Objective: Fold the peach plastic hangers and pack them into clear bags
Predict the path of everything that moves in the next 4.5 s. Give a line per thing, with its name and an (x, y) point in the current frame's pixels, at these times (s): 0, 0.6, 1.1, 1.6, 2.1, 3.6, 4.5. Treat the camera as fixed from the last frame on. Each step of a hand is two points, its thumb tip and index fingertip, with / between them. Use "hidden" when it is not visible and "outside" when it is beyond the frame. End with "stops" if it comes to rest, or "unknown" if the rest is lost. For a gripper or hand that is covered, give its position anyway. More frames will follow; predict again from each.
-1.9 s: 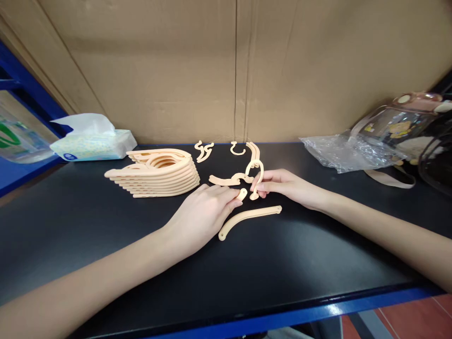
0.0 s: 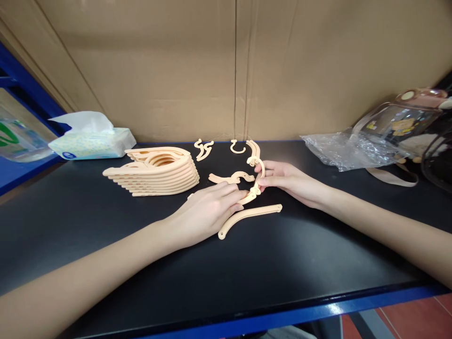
right hand: (256, 182)/(255, 175) (257, 182)/(249, 166) (255, 181)/(254, 170) (255, 184)/(254, 171) (256, 183)/(249, 161) (255, 186)/(251, 164) (255, 180)/(250, 159)

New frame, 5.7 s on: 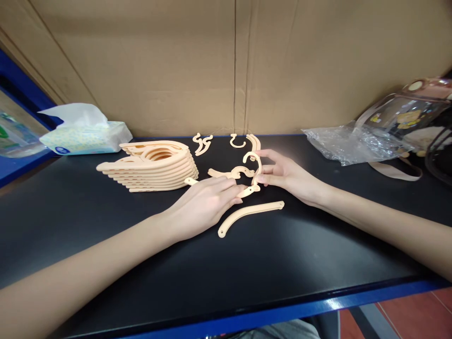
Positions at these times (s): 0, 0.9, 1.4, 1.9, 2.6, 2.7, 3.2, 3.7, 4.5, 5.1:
peach plastic hanger hook: (259, 164) (256, 169) (260, 168) (259, 167) (259, 165) (259, 165) (261, 162) (261, 162) (241, 153) (227, 158)
curved peach plastic hanger arm: (241, 195) (245, 201) (245, 197) (244, 196) (244, 198) (244, 198) (241, 194) (241, 192) (227, 195) (200, 212)
curved peach plastic hanger arm: (248, 210) (248, 210) (248, 210) (248, 210) (248, 210) (248, 210) (248, 210) (248, 210) (247, 211) (259, 193)
left hand: (241, 199)/(244, 194) (245, 205)/(246, 202) (243, 205)/(247, 200) (242, 203)/(248, 199) (242, 201)/(244, 198) (241, 201)/(243, 197) (242, 197)/(246, 189) (241, 196)/(246, 187) (238, 195)/(240, 183) (232, 179)/(237, 184)
right hand: (254, 179)/(250, 157) (256, 184)/(242, 160) (261, 182)/(245, 159) (257, 179)/(248, 155) (255, 181)/(249, 158) (255, 181)/(249, 158) (253, 178)/(250, 156) (252, 177)/(251, 156) (249, 218)/(247, 211) (250, 197)/(264, 200)

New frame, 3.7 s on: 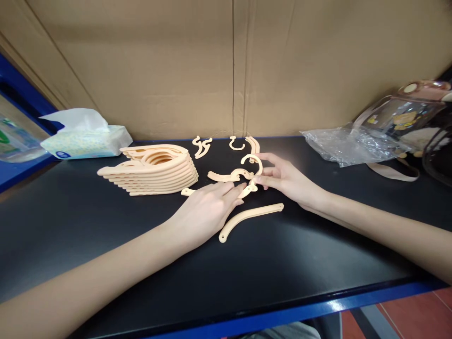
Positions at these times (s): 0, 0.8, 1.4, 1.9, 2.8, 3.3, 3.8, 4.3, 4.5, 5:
peach plastic hanger hook: (260, 165) (240, 157) (227, 162) (235, 166) (238, 165) (240, 168) (241, 171) (253, 186) (256, 189) (256, 191)
curved peach plastic hanger arm: (241, 195) (227, 198) (201, 215) (203, 221) (205, 218) (208, 215) (209, 215) (171, 203) (175, 203) (177, 202)
curved peach plastic hanger arm: (249, 213) (247, 214) (259, 196) (256, 193) (249, 205) (250, 207) (251, 206) (257, 208) (260, 210) (262, 203)
left hand: (241, 199)/(245, 190) (238, 198)/(240, 186) (231, 182)/(237, 187) (237, 190)/(245, 190) (236, 191)/(244, 195) (237, 192)/(243, 198) (237, 194)/(239, 205) (249, 220)/(225, 221) (250, 224)/(225, 225) (246, 227)/(224, 228)
right hand: (252, 180)/(250, 159) (248, 221)/(247, 214) (249, 200)/(264, 203) (249, 199)/(255, 193) (248, 210)/(257, 205) (247, 212)/(261, 209) (247, 211)/(260, 211) (248, 214)/(269, 205) (255, 186)/(268, 197) (268, 166)/(270, 182)

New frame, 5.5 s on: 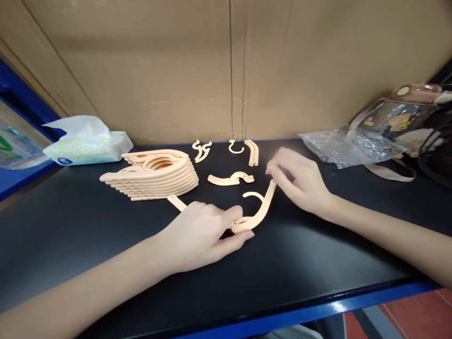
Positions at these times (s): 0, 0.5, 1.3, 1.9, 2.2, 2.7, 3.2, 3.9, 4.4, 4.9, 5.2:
peach plastic hanger hook: (259, 196) (253, 200) (257, 175) (258, 177) (260, 177) hidden hidden (261, 174) (261, 171) stops
curved peach plastic hanger arm: (181, 205) (232, 218) (260, 201) (262, 197) (262, 197) (255, 197) (251, 198) (255, 199) (250, 196) stops
curved peach plastic hanger arm: (263, 209) (256, 176) (260, 169) (261, 171) (262, 171) (262, 171) (266, 171) (270, 166) (270, 163) stops
small peach hanger end piece: (233, 179) (233, 179) (233, 179) (233, 178) (229, 187) (228, 189) (228, 189) (233, 186) (231, 191) (233, 195) (234, 196)
left hand: (248, 232)/(226, 234) (244, 221)/(231, 219) (234, 204)/(237, 200) (233, 199)/(234, 195) (226, 196)/(231, 187) (223, 192)/(227, 189) (223, 191)/(227, 189) (220, 195)/(229, 194) (217, 199)/(224, 203) (233, 198)/(223, 212) (231, 199)/(224, 211)
right hand: (272, 167)/(271, 179) (254, 188)/(258, 194) (275, 173)/(263, 171) (273, 171)/(267, 175) (269, 171)/(269, 175) (259, 190)/(266, 197) (255, 199)/(262, 200) (257, 200)/(258, 197) (257, 197)/(255, 198) (256, 199)/(257, 200) (254, 202)/(254, 200)

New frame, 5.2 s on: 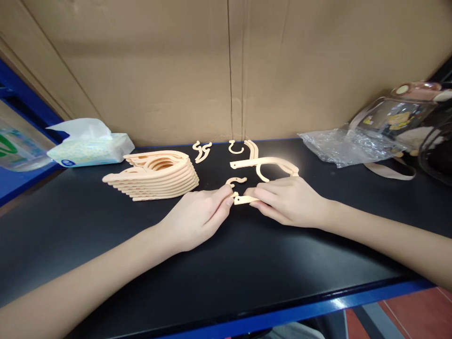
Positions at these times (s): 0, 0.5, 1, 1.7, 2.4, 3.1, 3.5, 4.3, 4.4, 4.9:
peach plastic hanger hook: (258, 169) (257, 171) (255, 172) (257, 176) (254, 179) (253, 179) (254, 177) (257, 171) (256, 171) (254, 175)
curved peach plastic hanger arm: (266, 160) (265, 162) (263, 163) (264, 167) (262, 170) (261, 171) (261, 169) (266, 161) (265, 162) (262, 165)
small peach hanger end piece: (233, 196) (233, 197) (228, 203) (228, 203) (226, 210) (224, 213) (224, 215) (232, 199) (232, 199) (227, 207)
left hand: (231, 198)/(224, 211) (231, 201)/(224, 212) (239, 208)/(223, 213) (235, 209)/(218, 209) (233, 210)/(216, 214) (231, 212)/(213, 219) (230, 211)/(214, 221) (233, 200)/(223, 214) (234, 202)/(224, 213) (237, 214)/(224, 211)
right hand: (254, 202)/(254, 200) (253, 205)/(249, 199) (252, 206)/(253, 203) (252, 209)/(254, 204) (252, 211)/(250, 206) (252, 212)/(249, 208) (251, 213)/(250, 208) (251, 205)/(251, 198) (251, 206)/(251, 199) (253, 210)/(250, 204)

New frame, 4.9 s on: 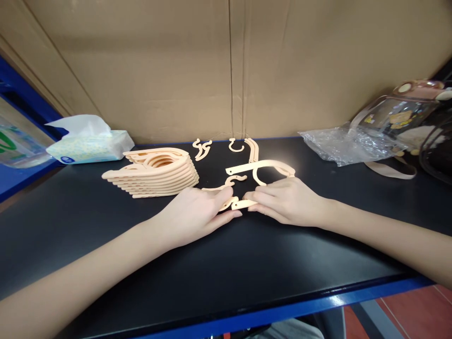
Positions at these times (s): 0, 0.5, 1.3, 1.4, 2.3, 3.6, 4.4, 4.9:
curved peach plastic hanger arm: (248, 202) (248, 203) (248, 202) (248, 203) (248, 205) (252, 209) (259, 211) (259, 197)
curved peach plastic hanger arm: (262, 163) (262, 163) (260, 172) (260, 170) (261, 169) (260, 168) (252, 171) (257, 158)
small peach hanger end piece: (227, 204) (226, 205) (228, 205) (228, 206) (225, 210) (226, 220) (180, 198) (235, 173)
left hand: (237, 211)/(223, 209) (239, 211)/(220, 213) (236, 206)/(218, 203) (236, 206)/(219, 205) (232, 208)/(215, 213) (236, 217)/(227, 222) (223, 222)/(226, 229) (226, 197)/(239, 204)
right hand: (252, 207)/(249, 202) (252, 207)/(249, 201) (252, 207)/(248, 206) (252, 207)/(249, 206) (250, 210)/(248, 206) (253, 211)/(245, 200) (257, 178)/(251, 181) (267, 169)/(256, 167)

